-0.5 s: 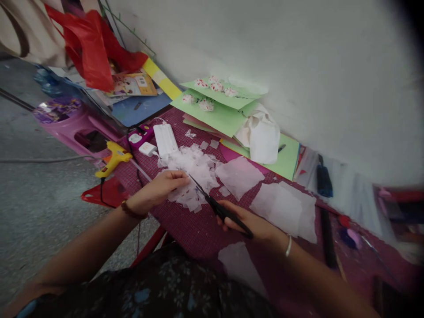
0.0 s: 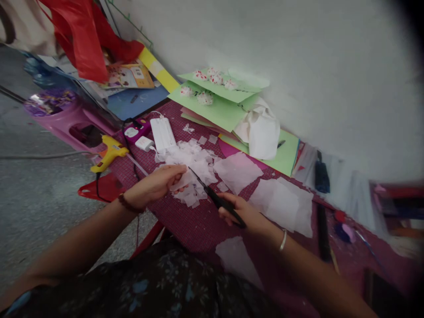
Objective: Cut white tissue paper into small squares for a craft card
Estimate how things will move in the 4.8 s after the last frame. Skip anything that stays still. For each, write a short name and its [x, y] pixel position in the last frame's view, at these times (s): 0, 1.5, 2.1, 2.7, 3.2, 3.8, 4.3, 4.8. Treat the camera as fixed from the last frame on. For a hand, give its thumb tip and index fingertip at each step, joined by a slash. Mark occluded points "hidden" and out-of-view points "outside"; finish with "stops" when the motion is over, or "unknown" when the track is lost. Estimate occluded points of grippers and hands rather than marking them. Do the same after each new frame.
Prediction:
black-handled scissors: [215, 198] [214, 195] [215, 196] [213, 184] [228, 212] [257, 257] [289, 250] [296, 280]
small white tissue strip: hidden [183, 174] [189, 173] [185, 159] [193, 170] hidden hidden hidden
right hand: [214, 209]/[209, 201] [214, 210]/[209, 201] [215, 209]/[208, 201] [224, 199]/[214, 204] [238, 222]/[225, 214] [256, 253]/[250, 226] [284, 265]/[282, 239] [292, 287]/[292, 260]

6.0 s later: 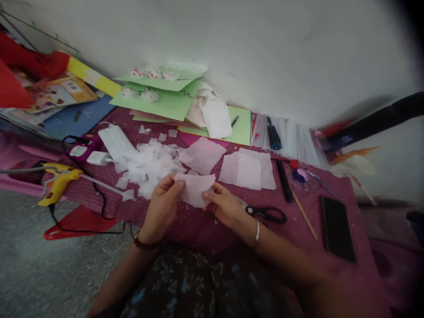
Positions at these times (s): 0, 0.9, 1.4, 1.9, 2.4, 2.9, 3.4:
white tissue sheet: [195, 189] [209, 194] [211, 195] [210, 200] [208, 201] [202, 192] [201, 198]
left hand: [186, 181]/[184, 181] [185, 176]/[194, 182] [201, 193]/[199, 186] [193, 194]/[192, 192] [186, 187]/[188, 199] [180, 183]/[178, 174] [208, 197]/[205, 194]
right hand: [202, 193]/[201, 185] [223, 191]/[225, 194] [223, 193]/[220, 190] [225, 196]/[224, 195] [229, 198]/[228, 204] [222, 200]/[224, 198] [221, 204]/[218, 202]

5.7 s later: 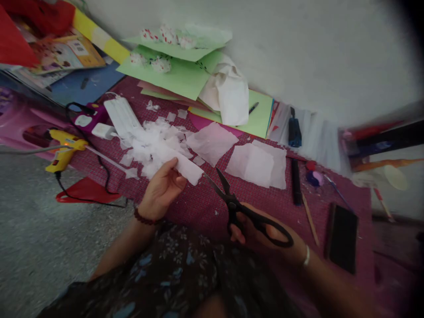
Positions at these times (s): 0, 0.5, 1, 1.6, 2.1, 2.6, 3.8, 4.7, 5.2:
black-handled scissors: [236, 207] [232, 210] [232, 210] [231, 209] [228, 206] [226, 206] [227, 206] [230, 203] [224, 201]
white tissue sheet: [184, 166] [183, 168] [182, 168] [188, 173] [191, 174] [192, 176] [194, 177] [205, 185] [202, 188]
left hand: [178, 161]/[176, 156] [178, 163]/[179, 154] [180, 160]/[177, 153] [187, 167]/[183, 166] [200, 184]/[195, 186] [191, 164]/[189, 167] [199, 184]/[193, 186] [183, 168]/[195, 167] [190, 171]/[191, 170]
right hand: [270, 232]/[229, 210] [266, 231]/[230, 211] [265, 231]/[226, 212] [263, 228]/[227, 210] [258, 220]/[229, 211] [255, 223]/[225, 210] [254, 217]/[220, 214] [252, 218]/[227, 217] [245, 212]/[223, 217]

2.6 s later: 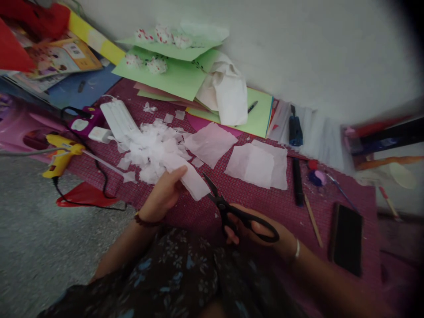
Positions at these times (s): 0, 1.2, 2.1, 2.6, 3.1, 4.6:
black-handled scissors: [225, 208] [227, 209] [229, 206] [223, 204] [220, 202] [256, 210]
white tissue sheet: [189, 178] [192, 179] [204, 188] [201, 190] [196, 184] [174, 169]
left hand: [188, 166]/[187, 169] [197, 187]/[191, 189] [179, 171]/[192, 170] [188, 173]/[189, 173] [183, 168]/[182, 167] [173, 157]/[175, 150]
right hand: [255, 226]/[224, 213] [255, 220]/[219, 217] [252, 222]/[226, 220] [244, 215]/[222, 220] [238, 215]/[218, 217] [257, 225]/[260, 204]

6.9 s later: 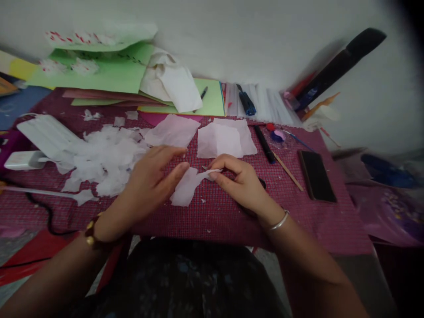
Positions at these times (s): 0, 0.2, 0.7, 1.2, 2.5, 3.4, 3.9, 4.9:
black-handled scissors: hidden hidden [236, 185] [226, 191] [163, 169] [146, 168] [140, 166] [131, 159]
white tissue sheet: [186, 186] [182, 195] [174, 197] stops
narrow white tissue strip: [208, 174] [201, 176] [134, 188] [123, 179] [104, 163] [108, 167] [100, 167] [86, 153]
left hand: [191, 164]/[193, 154] [202, 182]/[196, 186] [144, 182]/[139, 184] [131, 172]/[133, 172] [106, 159]/[109, 164] [121, 164]/[121, 155] [99, 168]/[98, 174] [88, 144]/[85, 153]
right hand: [209, 173]/[210, 178] [210, 171]/[211, 173] [250, 203]/[242, 184] [226, 209]/[214, 177] [157, 179]/[162, 177] [142, 176]/[153, 181] [137, 173]/[152, 182] [128, 164]/[146, 177]

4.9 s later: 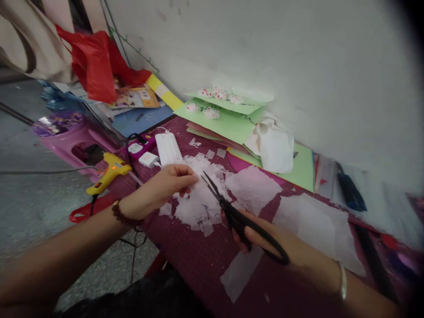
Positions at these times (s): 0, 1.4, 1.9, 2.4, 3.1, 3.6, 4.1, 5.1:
black-handled scissors: [231, 213] [318, 279] [322, 288] [331, 295] [261, 248] [245, 225] [242, 223] [235, 220]
white tissue sheet: [241, 272] [241, 272] [251, 267] [261, 271] [215, 208] [207, 200] [199, 192] [202, 191]
left hand: [202, 178]/[195, 183] [218, 199]/[216, 191] [257, 238]/[257, 235] [275, 273]/[268, 250] [219, 208]/[212, 201] [213, 204]/[212, 201] [203, 194]/[200, 197] [210, 192]/[206, 197]
right hand: [241, 230]/[229, 232] outside/[296, 288] outside/[298, 290] outside/[306, 297] [271, 280]/[247, 244] [255, 247]/[238, 234] unknown

